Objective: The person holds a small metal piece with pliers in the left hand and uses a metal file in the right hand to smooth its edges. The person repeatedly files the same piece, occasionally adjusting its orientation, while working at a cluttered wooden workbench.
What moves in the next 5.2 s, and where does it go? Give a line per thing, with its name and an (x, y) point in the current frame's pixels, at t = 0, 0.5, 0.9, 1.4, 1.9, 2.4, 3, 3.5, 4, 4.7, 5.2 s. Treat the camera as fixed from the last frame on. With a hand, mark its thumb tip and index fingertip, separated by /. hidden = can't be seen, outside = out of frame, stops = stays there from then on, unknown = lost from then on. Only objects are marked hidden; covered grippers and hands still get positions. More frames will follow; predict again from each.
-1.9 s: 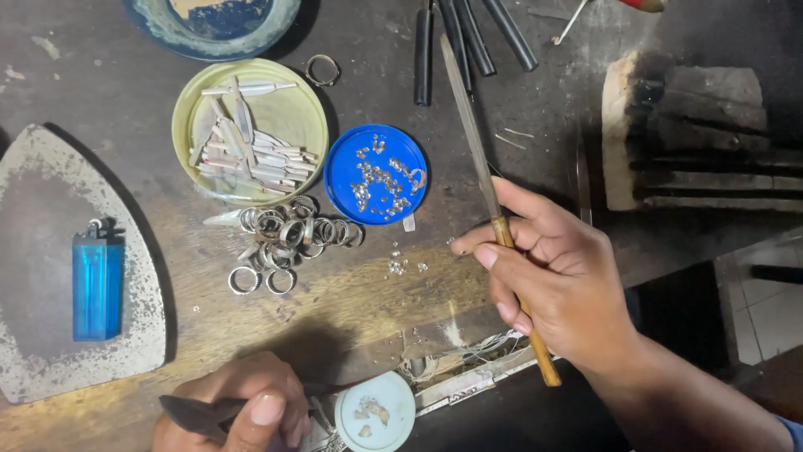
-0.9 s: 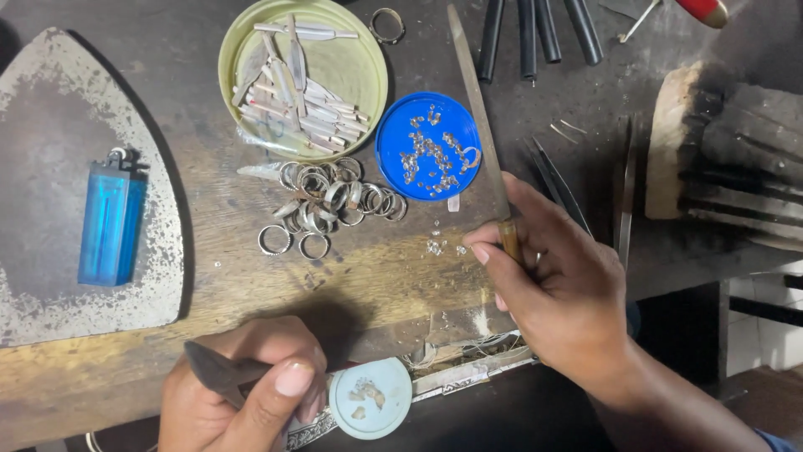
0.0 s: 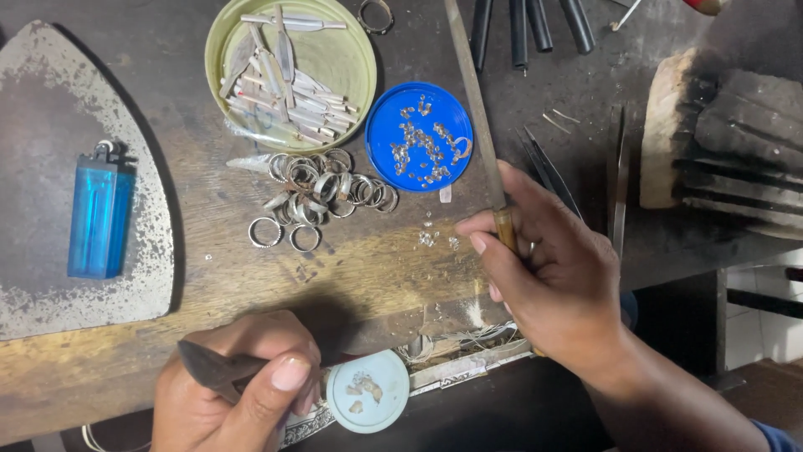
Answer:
metal file with wooden handle: (493, 177) (499, 177) (478, 180) (402, 217) (431, 198) (384, 192) (446, 193) (603, 238) (578, 262) (546, 270) (544, 266)
dark needle-nose pliers: (230, 374) (234, 379) (249, 386) (221, 373) (219, 374) (225, 380) (239, 394) (479, 384) (462, 379) (456, 377) (452, 374)
tiny silver metal piece: hidden hidden hidden hidden hidden hidden hidden (558, 291) (541, 324) (499, 338) (499, 335)
left hand: (301, 356)/(308, 392) (301, 357)/(307, 391) (313, 366)/(315, 379) (288, 352)/(298, 378) (287, 354)/(297, 380) (289, 355)/(300, 377) (300, 365)/(305, 389) (510, 392)/(496, 383) (485, 384)/(468, 353) (472, 386)/(456, 365) (464, 381)/(445, 384)
right hand: (481, 241)/(508, 170) (489, 244)/(518, 171) (478, 249)/(504, 182) (454, 266)/(443, 212) (450, 252)/(460, 192) (437, 250)/(408, 177) (464, 267)/(481, 157) (576, 297)/(564, 177) (559, 324)/(532, 211) (526, 344)/(527, 217) (526, 342)/(525, 218)

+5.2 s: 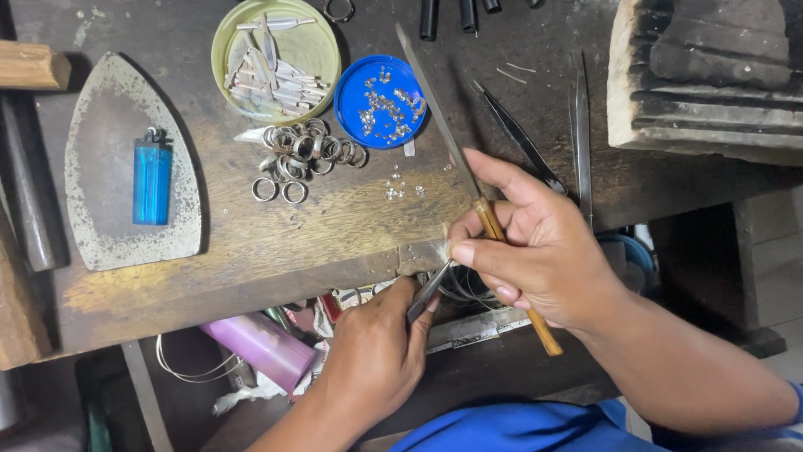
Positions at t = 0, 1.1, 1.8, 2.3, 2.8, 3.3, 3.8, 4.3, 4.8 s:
metal file with wooden handle: (476, 191) (467, 205) (464, 196) (459, 194) (457, 190) (455, 188) stops
dark needle-nose pliers: (420, 301) (420, 310) (411, 312) (417, 313) (414, 315) (414, 313) (414, 311) (413, 315) (415, 317)
tiny silver metal piece: (450, 260) (444, 272) (441, 264) (445, 271) (441, 272) (442, 270) (441, 268) (442, 273) (444, 280)
left hand: (430, 306)/(415, 310) (441, 309)/(418, 331) (435, 309)/(420, 330) (442, 314)/(419, 341) (439, 318)/(417, 342) (439, 314)/(418, 334) (436, 311)/(412, 334) (434, 315)/(413, 340) (435, 322)/(419, 341)
right hand: (458, 254)/(462, 154) (459, 275)/(455, 171) (458, 274)/(459, 171) (458, 279)/(465, 179) (459, 275)/(469, 180) (456, 273)/(462, 178) (455, 272)/(461, 179) (458, 281)/(461, 182) (455, 286)/(457, 184)

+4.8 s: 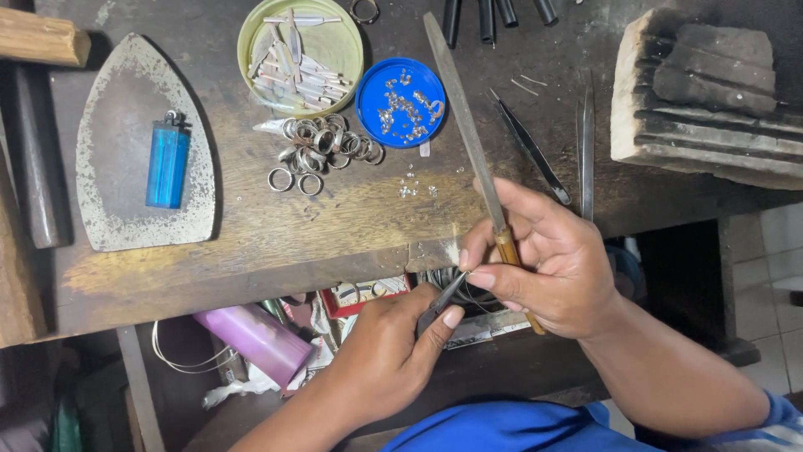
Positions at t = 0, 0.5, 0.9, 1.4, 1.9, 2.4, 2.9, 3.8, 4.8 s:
metal file with wooden handle: (484, 180) (482, 180) (487, 176) (480, 181) (515, 158) (533, 326) (514, 359) (503, 344) (495, 325)
tiny silver metal piece: (467, 272) (466, 274) (471, 270) (466, 275) (465, 260) (460, 258) stops
left hand: (455, 314)/(436, 332) (454, 312)/(433, 331) (449, 314)/(433, 328) (453, 315)/(431, 333) (460, 300)/(434, 326) (455, 298)/(448, 321) (456, 302)/(446, 334) (452, 299)/(444, 292) (451, 297)/(445, 321)
right hand: (479, 278)/(488, 179) (476, 280)/(486, 179) (479, 284)/(497, 179) (478, 285)/(494, 186) (509, 222)/(525, 139) (544, 350)/(529, 296) (534, 379)/(513, 333) (520, 367)/(502, 324) (509, 345)/(490, 304)

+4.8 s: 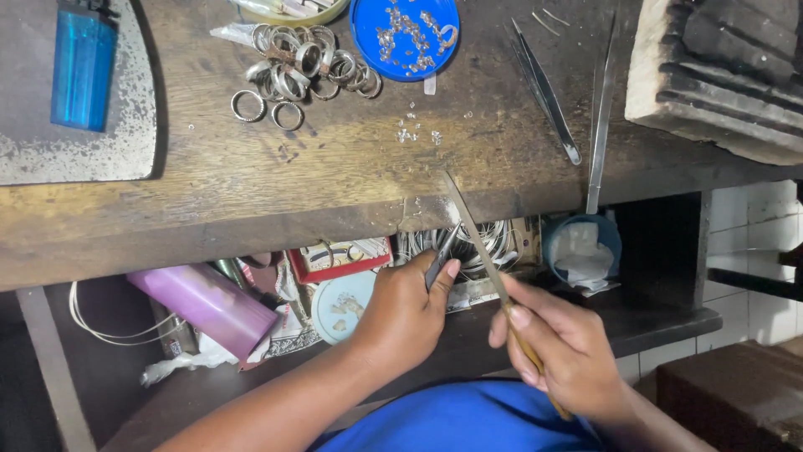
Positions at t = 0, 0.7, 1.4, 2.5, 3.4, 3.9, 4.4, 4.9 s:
metal file with wooden handle: (503, 294) (518, 322) (500, 292) (558, 270) (479, 213) (501, 249) (497, 238) (496, 227)
dark needle-nose pliers: (437, 264) (438, 264) (437, 265) (419, 259) (446, 293) (451, 310) stops
tiny silver metal piece: (460, 222) (460, 222) (461, 224) (463, 230) (497, 280) (510, 299) (508, 293) (510, 289)
left hand: (454, 264)/(444, 289) (453, 264)/(443, 290) (452, 265)/(446, 284) (418, 271)/(404, 270) (465, 305)/(431, 317) (476, 327)/(438, 331) (476, 324)/(441, 325) (475, 321)/(435, 323)
right hand: (518, 315)/(499, 271) (533, 347)/(513, 299) (514, 311)/(497, 265) (586, 292)/(565, 256) (502, 290)/(509, 215) (507, 300)/(536, 253) (503, 297)/(533, 244) (503, 292)/(537, 240)

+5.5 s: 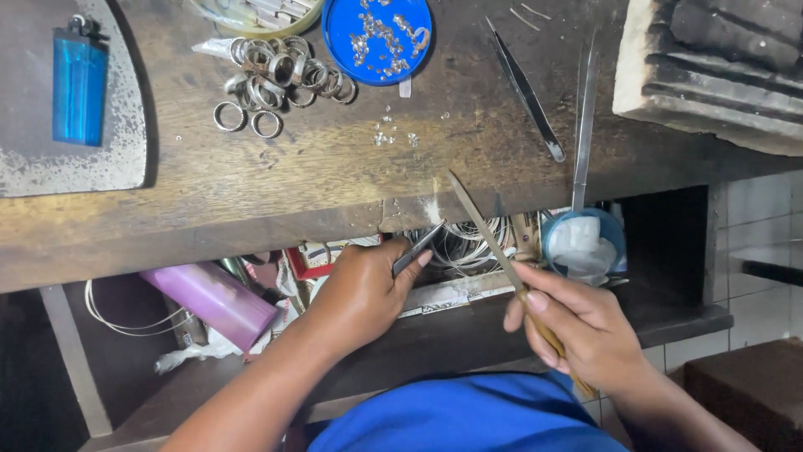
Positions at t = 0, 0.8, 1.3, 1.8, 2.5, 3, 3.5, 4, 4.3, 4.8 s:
metal file with wooden handle: (518, 286) (488, 266) (479, 259) (473, 250) (473, 261) (473, 262) (494, 235) (469, 248) (491, 279) (491, 282)
left hand: (423, 259)/(401, 278) (420, 258)/(409, 270) (420, 258)/(407, 270) (420, 256)/(406, 274) (418, 259)/(408, 268) (418, 260)/(406, 268) (411, 262)/(404, 270) (408, 263)/(406, 267) stops
right hand: (536, 304)/(517, 260) (512, 289)/(487, 253) (504, 283)/(482, 245) (497, 276)/(475, 237) (496, 289)/(477, 248) (497, 292)/(478, 252) (523, 270)/(505, 226) (494, 274)/(471, 238) (515, 309)/(495, 271) (514, 308)/(492, 269)

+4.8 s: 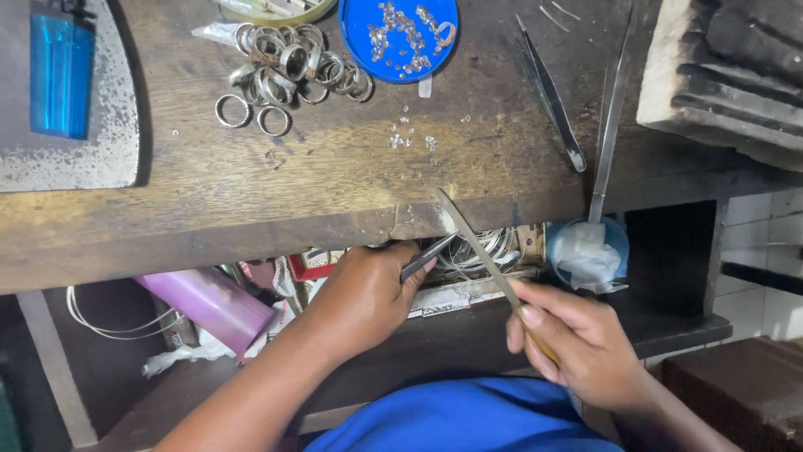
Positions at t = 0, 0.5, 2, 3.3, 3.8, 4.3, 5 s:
metal file with wooden handle: (508, 291) (499, 192) (500, 196) (520, 294) (487, 282) (486, 282) (497, 304)
dark needle-nose pliers: (418, 262) (429, 295) (434, 307) (428, 263) stops
tiny silver metal piece: (457, 232) (478, 267) (490, 287) (455, 221) stops
left hand: (427, 267)/(418, 267) (458, 310)/(432, 328) (460, 324)/(429, 328) (449, 266)/(433, 296) (450, 264)/(440, 289) (448, 263)/(442, 284) (447, 267)/(435, 254)
right hand: (531, 320)/(510, 279) (507, 281)/(519, 195) (488, 301)/(507, 213) (537, 319)/(521, 269) (505, 306)/(486, 261) (503, 306)/(488, 261) (512, 328)/(494, 283)

